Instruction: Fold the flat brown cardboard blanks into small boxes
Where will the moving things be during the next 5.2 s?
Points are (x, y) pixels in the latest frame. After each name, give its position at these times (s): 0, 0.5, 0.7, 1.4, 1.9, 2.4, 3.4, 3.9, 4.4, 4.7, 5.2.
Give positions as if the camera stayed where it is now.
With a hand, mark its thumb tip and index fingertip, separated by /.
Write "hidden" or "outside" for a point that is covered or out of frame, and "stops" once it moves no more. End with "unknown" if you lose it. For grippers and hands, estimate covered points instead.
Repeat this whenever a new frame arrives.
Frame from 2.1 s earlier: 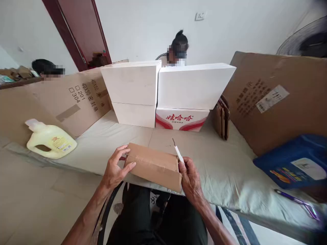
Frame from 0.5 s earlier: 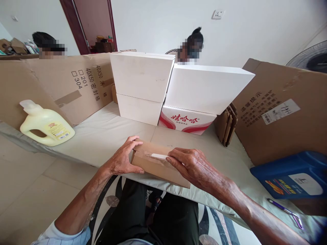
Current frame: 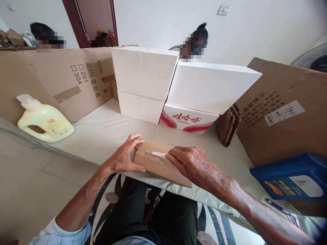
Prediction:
small brown cardboard box: (159, 165) (160, 163) (161, 163) (164, 164) (168, 165) (160, 166) (162, 170) (160, 178) stops
white utility knife: (159, 154) (162, 154) (173, 158) (205, 173) (208, 174) (199, 179) (180, 176) (164, 169) (162, 169) (157, 166) (159, 165)
left hand: (145, 171)/(145, 143) (145, 170)/(144, 143) (144, 170)/(144, 143) (144, 171)/(145, 145) (134, 151)/(145, 145) (133, 146)/(140, 143) (132, 150)/(150, 148) (135, 152)/(151, 151) (130, 153)/(151, 151) (133, 151)/(152, 152) (133, 153)/(149, 152)
right hand: (168, 153)/(175, 163) (172, 153)/(179, 162) (183, 156)/(193, 167) (215, 173)/(226, 185) (206, 182)/(207, 188) (188, 185)/(186, 175) (189, 184)/(186, 186) (171, 172)/(177, 178) (171, 172)/(177, 179) (165, 169)/(173, 177) (165, 168)/(175, 173)

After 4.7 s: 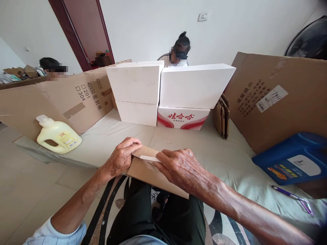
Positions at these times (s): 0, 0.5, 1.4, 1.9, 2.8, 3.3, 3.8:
small brown cardboard box: (151, 169) (152, 168) (158, 166) (155, 168) (150, 169) (149, 170) (155, 168)
white utility knife: (149, 159) (152, 157) (181, 149) (192, 160) (162, 164) (148, 159) (178, 162)
left hand: (129, 148)/(145, 147) (129, 151)/(143, 149) (128, 153)/(139, 151) (126, 160)/(140, 153) (126, 155)/(139, 153) (129, 153)/(140, 153) (129, 154)/(138, 155)
right hand: (156, 160)/(164, 166) (157, 159)/(166, 163) (186, 147)/(195, 152) (178, 168)/(189, 176) (166, 168)/(171, 174) (157, 162)/(166, 166) (184, 164)/(197, 172)

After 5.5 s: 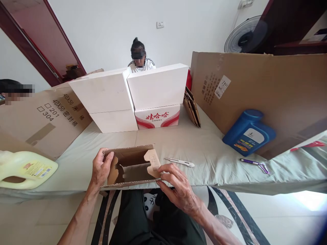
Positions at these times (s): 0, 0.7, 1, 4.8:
small brown cardboard box: (132, 166) (131, 167) (133, 166) (195, 111)
left hand: (113, 151)/(112, 152) (114, 156)/(113, 149) (104, 155)/(109, 153) (70, 133)/(71, 136)
right hand: (160, 177)/(160, 181) (154, 176)/(147, 179) (156, 170)/(160, 166) unknown

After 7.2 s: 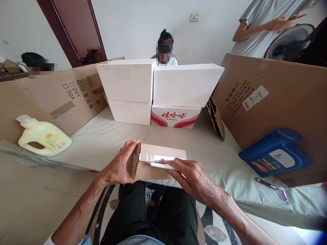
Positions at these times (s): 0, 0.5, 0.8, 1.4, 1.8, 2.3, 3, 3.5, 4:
small brown cardboard box: (156, 162) (156, 164) (157, 165) (157, 167) (156, 166) (155, 165) (135, 158) (129, 156) (134, 156)
white utility knife: (161, 165) (161, 168) (163, 170) (165, 169) (162, 168) (161, 161) (192, 157) (163, 159) (179, 159)
left hand: (138, 179)/(138, 140) (135, 180)/(139, 140) (134, 180)/(141, 141) (135, 181)/(143, 142) (135, 181)/(143, 142) (132, 175)/(136, 140) (120, 169)/(117, 140) (112, 149)/(112, 139) (116, 149)/(113, 148)
right hand: (169, 169)/(166, 170) (168, 171)/(168, 179) (169, 171)/(171, 178) (170, 173)/(163, 169) (169, 171)/(171, 178) (166, 161)/(178, 170) (194, 159)/(201, 170) (167, 163)/(158, 169) (183, 163)/(181, 166)

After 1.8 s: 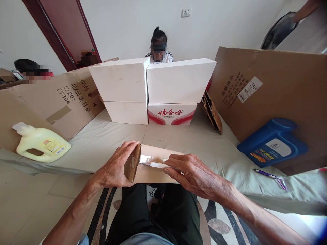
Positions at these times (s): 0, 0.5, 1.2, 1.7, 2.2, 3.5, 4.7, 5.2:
small brown cardboard box: (153, 164) (153, 163) (133, 157) (127, 157) (132, 156) (141, 152) (141, 148) (140, 145)
white utility knife: (158, 165) (156, 159) (186, 154) (157, 157) (176, 156) hidden hidden hidden
left hand: (133, 181)/(138, 141) (130, 174)/(132, 140) (119, 169)/(115, 141) (110, 150)/(110, 140) (114, 150)/(111, 150) (128, 162)/(128, 164) (130, 149)/(115, 148) (124, 136)/(117, 131)
right hand: (164, 168)/(168, 174) (162, 158)/(175, 166) (191, 154)/(198, 165) (164, 160)/(156, 167) (182, 160)/(180, 163) (154, 159)/(158, 131) (166, 147)/(158, 145) (154, 145)/(151, 148)

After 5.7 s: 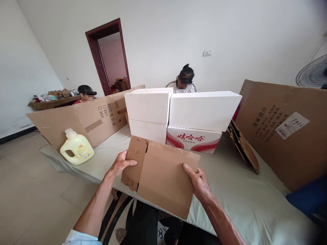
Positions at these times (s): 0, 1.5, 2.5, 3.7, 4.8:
small brown cardboard box: (160, 176) (192, 197) (261, 147) (250, 148) (242, 144)
white utility knife: hidden hidden (206, 202) (206, 202) (200, 191)
left hand: (138, 163)/(137, 152) (154, 171)/(151, 169) (154, 178)/(153, 181) (155, 177)/(154, 181) (159, 173)/(156, 176)
right hand: (183, 163)/(178, 167) (239, 241)/(215, 222) (261, 158)/(267, 162) (251, 169)/(261, 166) (205, 197)/(207, 204)

